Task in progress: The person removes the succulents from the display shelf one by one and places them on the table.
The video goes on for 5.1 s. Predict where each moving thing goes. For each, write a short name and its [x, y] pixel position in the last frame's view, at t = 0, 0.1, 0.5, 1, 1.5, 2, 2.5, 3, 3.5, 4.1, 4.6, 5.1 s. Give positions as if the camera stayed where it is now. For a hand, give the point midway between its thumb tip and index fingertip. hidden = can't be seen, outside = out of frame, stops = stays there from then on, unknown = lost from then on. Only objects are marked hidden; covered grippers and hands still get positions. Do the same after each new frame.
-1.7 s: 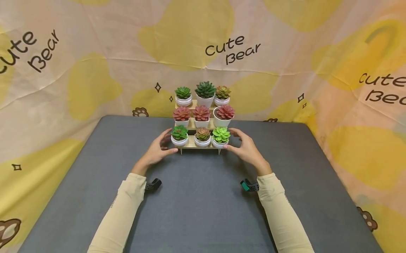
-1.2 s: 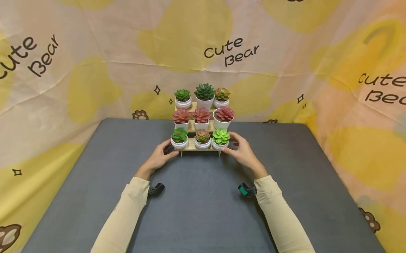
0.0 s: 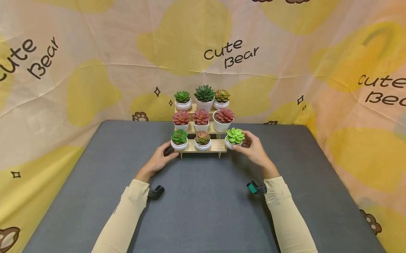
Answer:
light green succulent in white pot: [234, 138] [237, 138] [244, 136] [247, 139] [249, 142] stops
right hand: [232, 140] [235, 139] [242, 137] [246, 140] [248, 142] [247, 143] [248, 141] [253, 135] [247, 133] [229, 138] [216, 144] [207, 143]

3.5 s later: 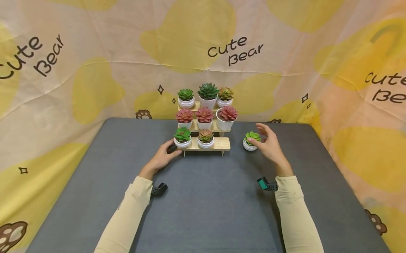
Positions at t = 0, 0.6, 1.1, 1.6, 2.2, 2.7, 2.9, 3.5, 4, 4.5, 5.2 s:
brownish succulent in white pot: [206, 138] [206, 138] [206, 138] [206, 138] [206, 139] [205, 139] [206, 140] [214, 143] [228, 137] [245, 132] [263, 129]
right hand: [251, 132] [232, 137] [219, 143] [210, 141] [205, 140] [204, 139] [204, 140] [211, 143] [227, 137] [243, 131] [262, 128]

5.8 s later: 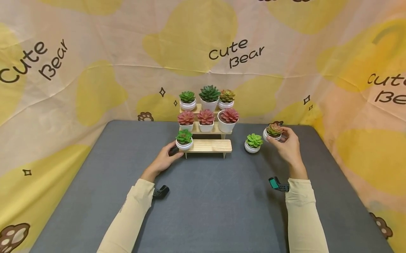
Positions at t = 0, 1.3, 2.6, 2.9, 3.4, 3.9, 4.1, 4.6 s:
brownish succulent in white pot: [273, 133] [271, 146] stops
right hand: [272, 133] [270, 146] [273, 139] [272, 134] [258, 133] [237, 138] [227, 141] [212, 148]

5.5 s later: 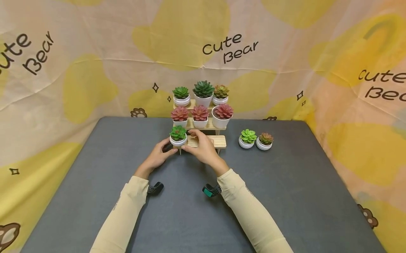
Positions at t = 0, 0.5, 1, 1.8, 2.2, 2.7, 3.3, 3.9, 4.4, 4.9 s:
dark green succulent in white pot: [178, 136] [178, 136] [178, 135] [179, 138] [184, 139] [196, 139] [212, 140] [230, 137] [252, 130] [278, 128]
right hand: [182, 139] [178, 138] [175, 136] [175, 138] [182, 139] [193, 141] [210, 141] [229, 138] [252, 130] [277, 128]

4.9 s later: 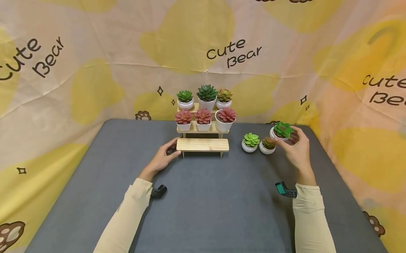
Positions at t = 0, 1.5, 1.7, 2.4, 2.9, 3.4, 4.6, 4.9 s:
dark green succulent in white pot: [281, 132] [287, 144] stops
right hand: [280, 132] [287, 144] [286, 145] [286, 147] [287, 144] [294, 136] [229, 123] [227, 120]

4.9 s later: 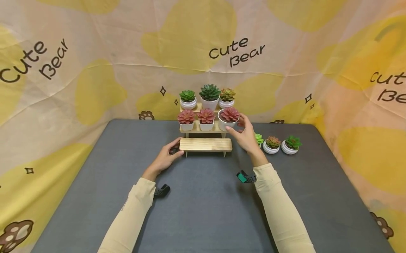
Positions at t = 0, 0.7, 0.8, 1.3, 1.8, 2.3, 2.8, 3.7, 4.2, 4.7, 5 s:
red succulent in large round white pot: [229, 118] [229, 118] [229, 118] [229, 118] [232, 119] [236, 124] [240, 129] [253, 147] [257, 155] [259, 161] [260, 162]
right hand: [230, 120] [229, 117] [228, 117] [228, 116] [230, 118] [236, 123] [239, 128] [253, 147] [257, 155] [260, 161] [260, 162]

